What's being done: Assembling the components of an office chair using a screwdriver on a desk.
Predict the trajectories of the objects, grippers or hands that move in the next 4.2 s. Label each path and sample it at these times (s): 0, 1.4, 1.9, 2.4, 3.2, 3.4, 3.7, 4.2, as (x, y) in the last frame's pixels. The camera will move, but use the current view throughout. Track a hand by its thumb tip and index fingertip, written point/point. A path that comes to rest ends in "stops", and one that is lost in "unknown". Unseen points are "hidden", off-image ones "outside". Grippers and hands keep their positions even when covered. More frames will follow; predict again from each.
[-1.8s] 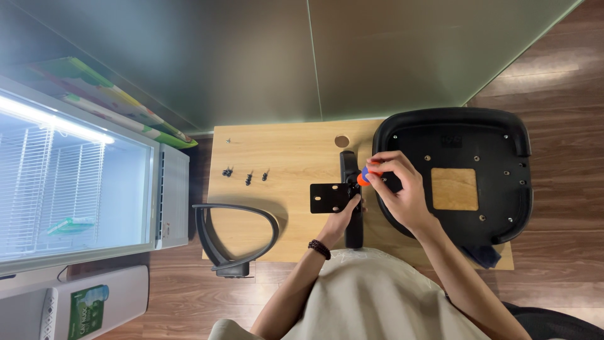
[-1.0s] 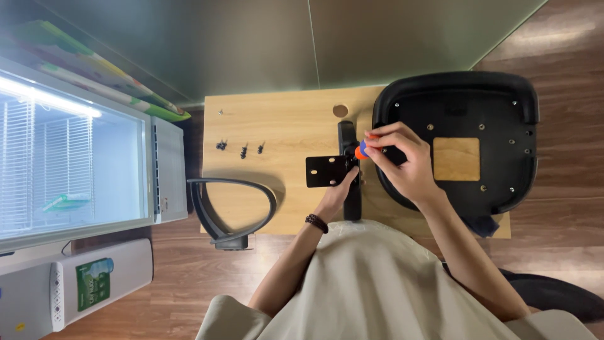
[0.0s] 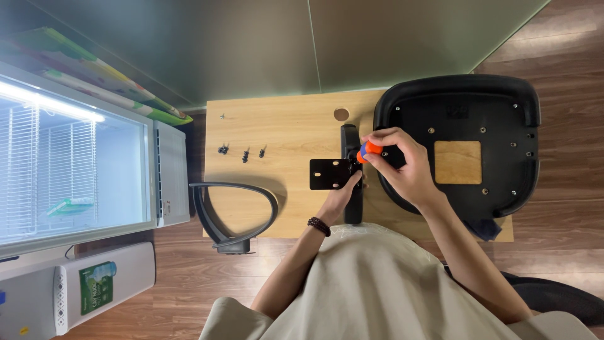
right hand: (367, 154)/(373, 144) (372, 153)/(369, 142) (369, 158)/(367, 148) (370, 152)/(365, 144) (356, 158)/(356, 141) (359, 154)/(354, 139) (357, 158)/(356, 144) (370, 148)/(365, 135)

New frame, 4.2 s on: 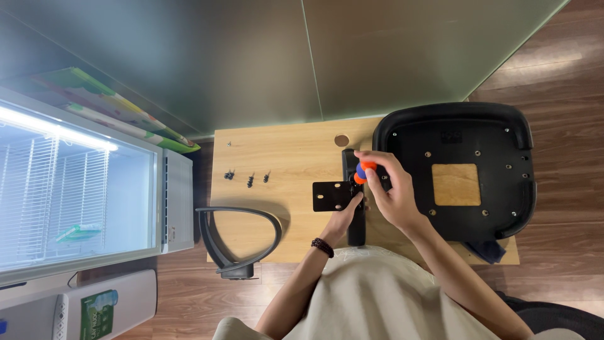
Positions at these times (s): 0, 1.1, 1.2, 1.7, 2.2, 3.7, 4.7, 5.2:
orange and blue screwdriver: (362, 173) (363, 167) (364, 167) (364, 163) (383, 156) (395, 192) (399, 212) (403, 214)
black armrest with metal mounting plate: (352, 195) (352, 191) (351, 191) (351, 191) (351, 190) (342, 188) stops
left hand: (360, 195)/(366, 196) (360, 190)/(365, 190) (361, 190)/(367, 192) (358, 190)/(363, 191) (359, 189)/(364, 195) (346, 191)/(354, 195) stops
right hand: (366, 169)/(361, 157) (358, 174)/(361, 159) (361, 168)/(364, 155) (364, 166)/(366, 144) (366, 155)/(367, 136) (386, 199)/(388, 194) (383, 214)/(381, 210) (381, 219)/(378, 216)

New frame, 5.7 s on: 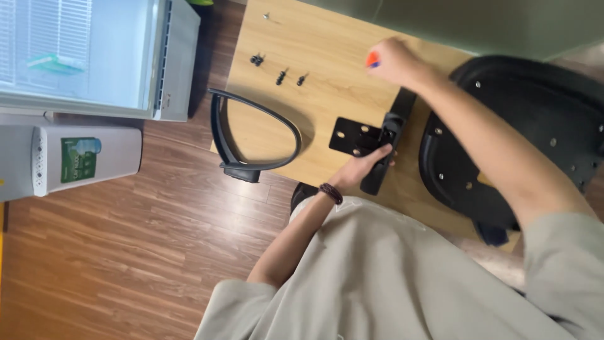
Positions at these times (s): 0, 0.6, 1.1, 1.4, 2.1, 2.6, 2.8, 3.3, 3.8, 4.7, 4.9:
orange and blue screwdriver: (379, 60) (343, 78) (351, 56) (458, 78) (472, 177) (462, 183) (456, 182) (455, 179) (456, 179) (453, 186) (466, 188)
black armrest with metal mounting plate: (384, 139) (378, 147) (383, 141) (395, 142) (409, 151) stops
left hand: (389, 147)/(392, 157) (386, 153)/(393, 152) (388, 148)/(394, 153) (407, 155)/(405, 161) (410, 144)/(421, 154) (413, 147)/(419, 140) (410, 147)/(414, 133) (416, 146)/(421, 138) (413, 145)/(415, 135) (408, 151)/(411, 144) (411, 152)/(412, 135)
right hand: (369, 73)/(370, 68) (317, 90)/(316, 82) (337, 64)/(344, 51) (449, 64)/(472, 54) (469, 173)/(489, 161) (456, 179)/(480, 168) (440, 187)/(473, 170) (439, 176)/(468, 169) (442, 201)/(447, 162) (440, 195)/(462, 160) (457, 199)/(470, 168)

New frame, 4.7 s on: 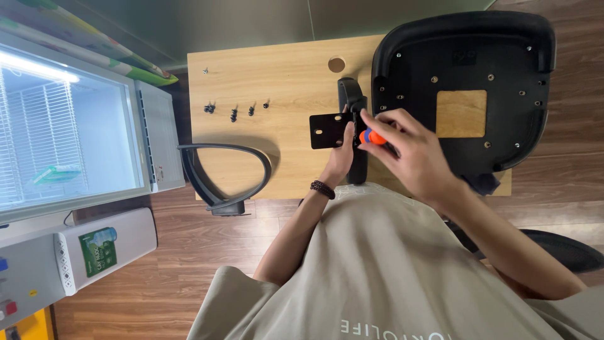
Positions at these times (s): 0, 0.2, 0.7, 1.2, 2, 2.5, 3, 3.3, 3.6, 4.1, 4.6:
orange and blue screwdriver: (370, 137) (374, 133) (373, 132) (372, 137) (364, 143) (380, 146) (375, 144) (378, 141) stops
left hand: (351, 127)/(355, 121) (350, 126)/(350, 112) (351, 128)/(360, 125) (354, 131)/(353, 115) (351, 132)/(361, 130) stops
right hand: (365, 150)/(365, 111) (376, 146)/(365, 115) (374, 135)/(370, 115) (373, 137)/(372, 120) (368, 150)/(361, 132) (370, 151)/(382, 127) (368, 155)/(373, 136) (376, 146)/(373, 129) (373, 151)/(376, 132) (382, 144)/(388, 130) (380, 145)/(383, 135)

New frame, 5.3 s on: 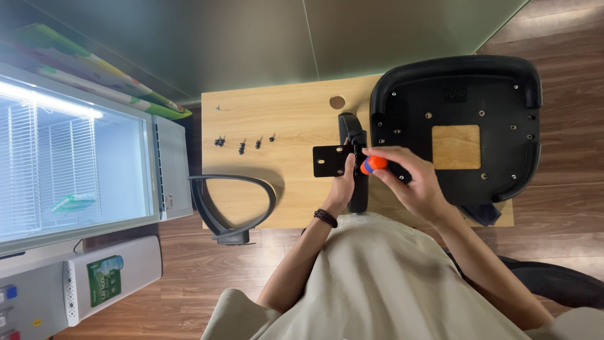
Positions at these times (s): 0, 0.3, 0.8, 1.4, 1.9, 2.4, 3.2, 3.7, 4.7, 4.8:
left hand: (351, 157)/(357, 151) (350, 156)/(359, 165) (349, 156)/(358, 159) (349, 156)/(357, 156) (350, 156)/(358, 162) (351, 157)/(358, 156) (349, 155)/(343, 136) (349, 154)/(343, 135) (353, 154)/(348, 134) (352, 155)/(348, 135)
right hand: (377, 169)/(372, 152) (366, 180)/(366, 160) (374, 174)/(376, 159) (375, 170)/(374, 161) (373, 173)/(372, 162) (368, 180)/(372, 168) (377, 170)/(379, 154) (377, 166)/(380, 153) (373, 172)/(371, 155) (374, 171)/(369, 155)

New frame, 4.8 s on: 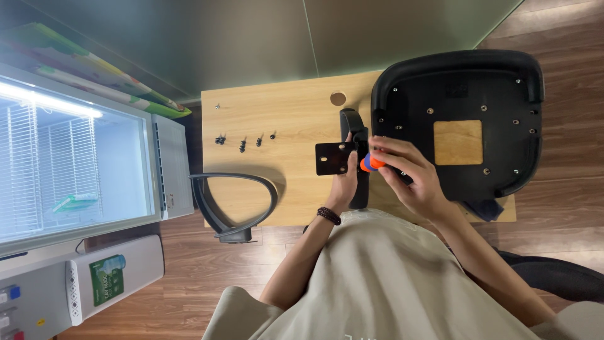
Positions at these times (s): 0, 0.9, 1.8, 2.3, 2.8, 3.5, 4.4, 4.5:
right hand: (376, 169)/(371, 153) (379, 169)/(375, 156) (366, 170)/(368, 154) (372, 169)/(373, 156) (374, 168)/(376, 153) (377, 163)/(385, 152) (374, 169)/(374, 157) (373, 171)/(377, 154)

